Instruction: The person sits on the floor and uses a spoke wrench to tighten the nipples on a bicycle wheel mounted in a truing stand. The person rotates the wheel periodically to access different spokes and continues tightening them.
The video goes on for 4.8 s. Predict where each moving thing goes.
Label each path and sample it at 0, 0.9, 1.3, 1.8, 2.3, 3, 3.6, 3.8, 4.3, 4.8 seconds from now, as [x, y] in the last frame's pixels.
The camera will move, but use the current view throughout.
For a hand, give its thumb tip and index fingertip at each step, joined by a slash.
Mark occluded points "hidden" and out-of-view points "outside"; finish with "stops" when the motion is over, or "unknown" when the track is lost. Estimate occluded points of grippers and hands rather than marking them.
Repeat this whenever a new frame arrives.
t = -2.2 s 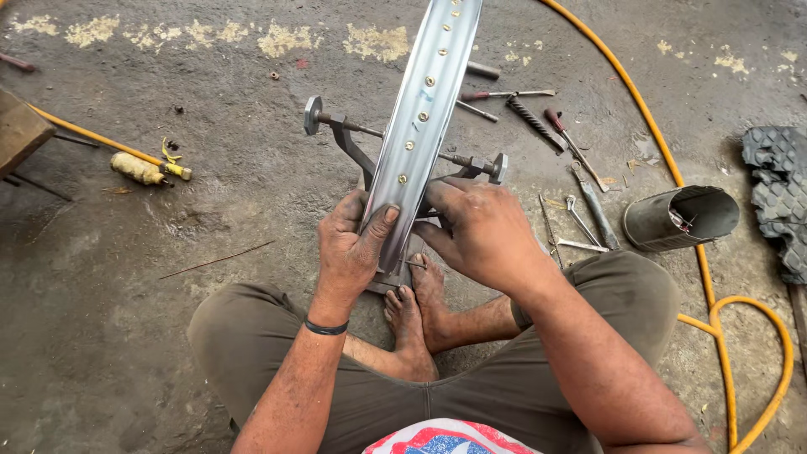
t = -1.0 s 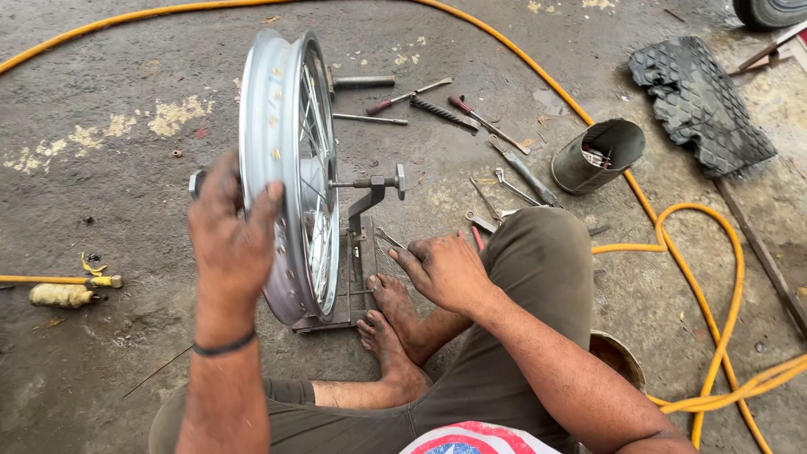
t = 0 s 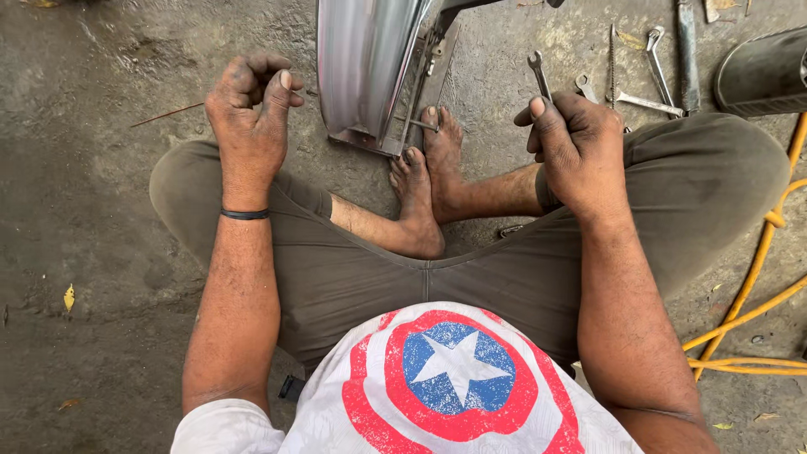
silver spoked wheel: [372, 57] outside outside outside outside [365, 58] [333, 60] [349, 70] [353, 43] [350, 50]
small metal spoke wrench: [541, 78] hidden hidden hidden hidden [536, 96] [497, 146] [477, 152] [417, 103] [408, 121]
left hand: [290, 65]/[289, 65] [359, 106]/[311, 77] [371, 117]/[337, 77] [363, 143]/[344, 114] [351, 112]/[327, 48] [363, 105]/[340, 90] [344, 137]/[349, 112] [338, 131]/[340, 96] [334, 110]/[340, 88] [335, 111]/[335, 95]
right hand: [534, 99]/[522, 121] [506, 94]/[503, 112] [497, 101]/[506, 115] [499, 86]/[501, 115] [510, 86]/[509, 108] [538, 116]/[537, 102] [504, 159]/[501, 139] [487, 165]/[487, 145] [436, 117]/[444, 103] [424, 139]/[448, 119]

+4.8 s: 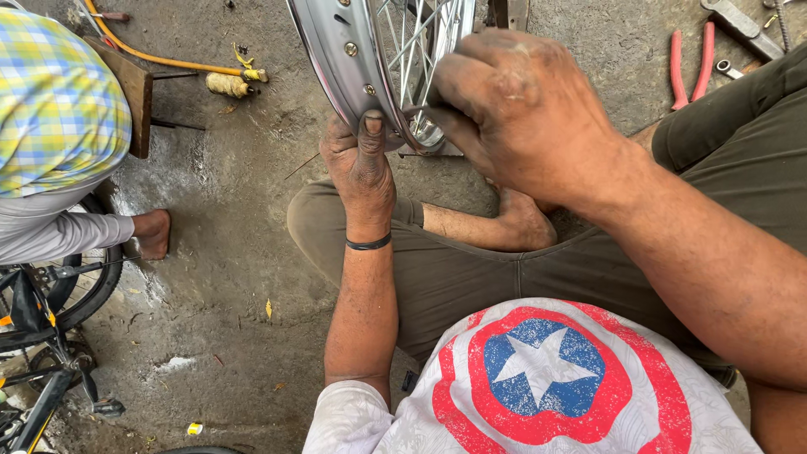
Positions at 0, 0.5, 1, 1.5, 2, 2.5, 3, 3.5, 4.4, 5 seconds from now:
silver spoked wheel: [382, 66] [372, 65] [368, 53] [363, 39] [368, 7] outside outside outside outside outside
small metal spoke wrench: [419, 108] [416, 126] [407, 106] [394, 78] [415, 65] [431, 44] [436, 5] hidden hidden hidden
left hand: [375, 121]/[380, 107] [363, 108]/[387, 117] [361, 96]/[378, 99] [356, 94]/[358, 75] [364, 88]/[378, 74] [357, 77]/[369, 43] [349, 56]/[359, 10] [347, 49]/[372, 10] [354, 69]/[342, 18] [371, 77]/[382, 25]
right hand: [441, 120]/[455, 95] [434, 128]/[444, 122] [423, 98]/[432, 86] [403, 87]/[425, 80] [405, 68]/[413, 66] [413, 55]/[415, 56] [409, 16]/outside outside outside outside

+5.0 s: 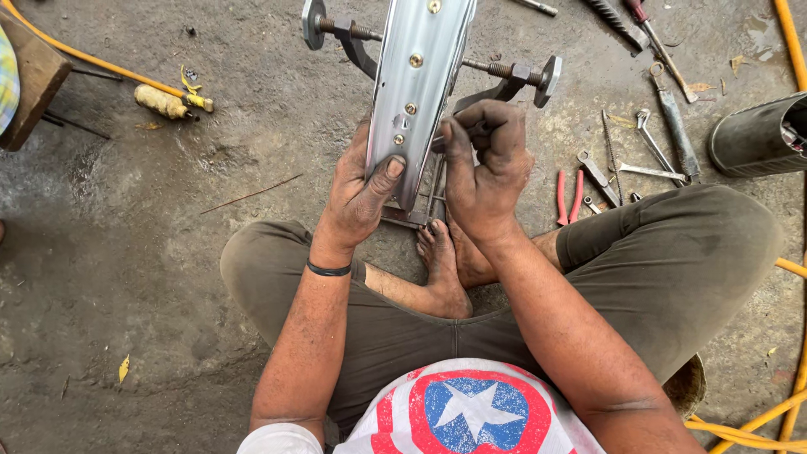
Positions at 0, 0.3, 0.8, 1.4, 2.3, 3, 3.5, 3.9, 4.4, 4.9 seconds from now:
silver spoked wheel: [419, 83] [418, 79] [427, 46] [424, 49] [426, 39] [425, 42] [428, 34] [428, 41] [428, 39] [426, 30]
small metal spoke wrench: hidden hidden [448, 142] [445, 151] hidden [436, 156] [441, 146] [437, 152] [444, 150] [450, 147]
left hand: [401, 164]/[408, 126] [403, 167]/[411, 125] [405, 146]/[416, 119] [403, 132]/[419, 115] [401, 135]/[413, 105] [397, 138]/[403, 125] [396, 160]/[386, 128] [400, 159]/[388, 127] [401, 151]/[400, 134] [399, 155]/[395, 142]
right hand: [455, 118]/[470, 113] [449, 84]/[448, 92] [474, 120]/[469, 144] [462, 150]/[465, 183] [459, 70]/[461, 92] [449, 161]/[446, 152] [459, 150]/[459, 144] [433, 154]/[436, 142] [417, 164]/[405, 165] [451, 140]/[440, 141]

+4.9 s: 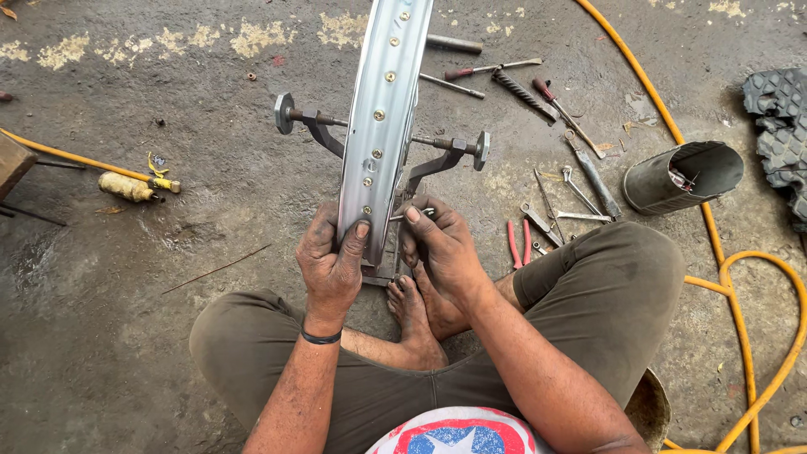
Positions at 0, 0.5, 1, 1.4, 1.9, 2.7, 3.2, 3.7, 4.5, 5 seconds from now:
right hand: [411, 210]/[401, 211] [396, 218]/[388, 210] [395, 229]/[386, 237] [419, 217]/[406, 197] [418, 221]/[404, 210] [407, 225]/[393, 220] [411, 216]/[400, 211] [412, 217]/[404, 209] [405, 235]/[405, 224] [388, 251]/[388, 240]

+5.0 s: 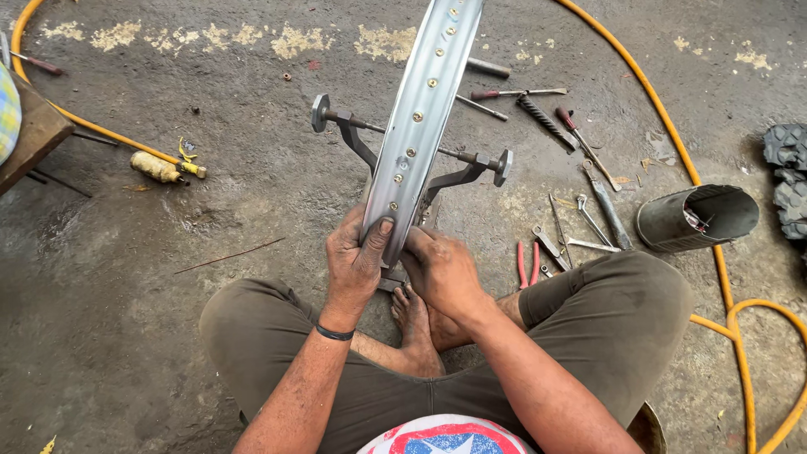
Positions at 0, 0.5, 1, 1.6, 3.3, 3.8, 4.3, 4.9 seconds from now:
silver spoked wheel: [419, 126] [413, 143] [414, 149] [408, 150] [418, 136] [394, 196] stops
small metal spoke wrench: hidden hidden hidden hidden [479, 211] [508, 188] [461, 233] hidden
left hand: [388, 226]/[392, 211] [388, 227]/[386, 206] [386, 228]/[389, 216] [384, 230]/[387, 218] [430, 143]/[431, 99] [361, 290]/[352, 225] [345, 280]/[353, 232] [349, 234]/[339, 261]
right hand: [401, 256]/[402, 245] [417, 258]/[424, 247] [402, 247]/[409, 239] [395, 253]/[400, 253] [475, 226]/[493, 250] [502, 210]/[492, 205] [468, 245]/[457, 246] [473, 240]/[474, 238]

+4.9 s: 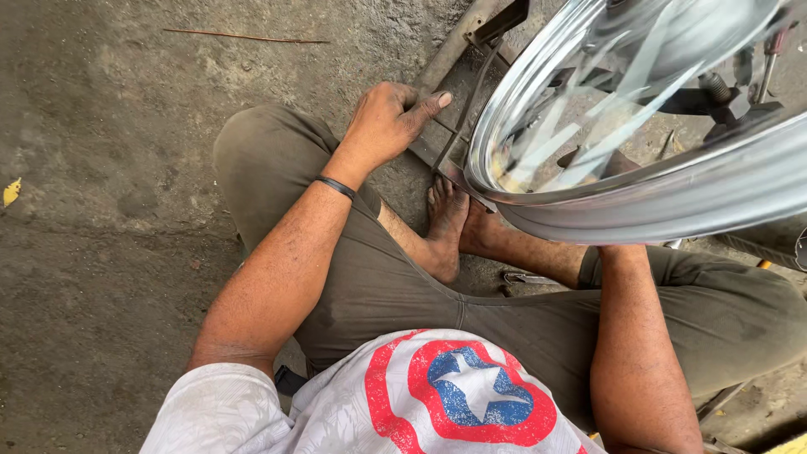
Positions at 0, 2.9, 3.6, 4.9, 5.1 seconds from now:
silver spoked wheel: [643, 120] [643, 120] [643, 120] [571, 184] [563, 185]
left hand: [447, 102]/[414, 128] [383, 231]/[376, 186] [402, 195]/[392, 163] [491, 209]/[487, 169] [502, 227]/[481, 165]

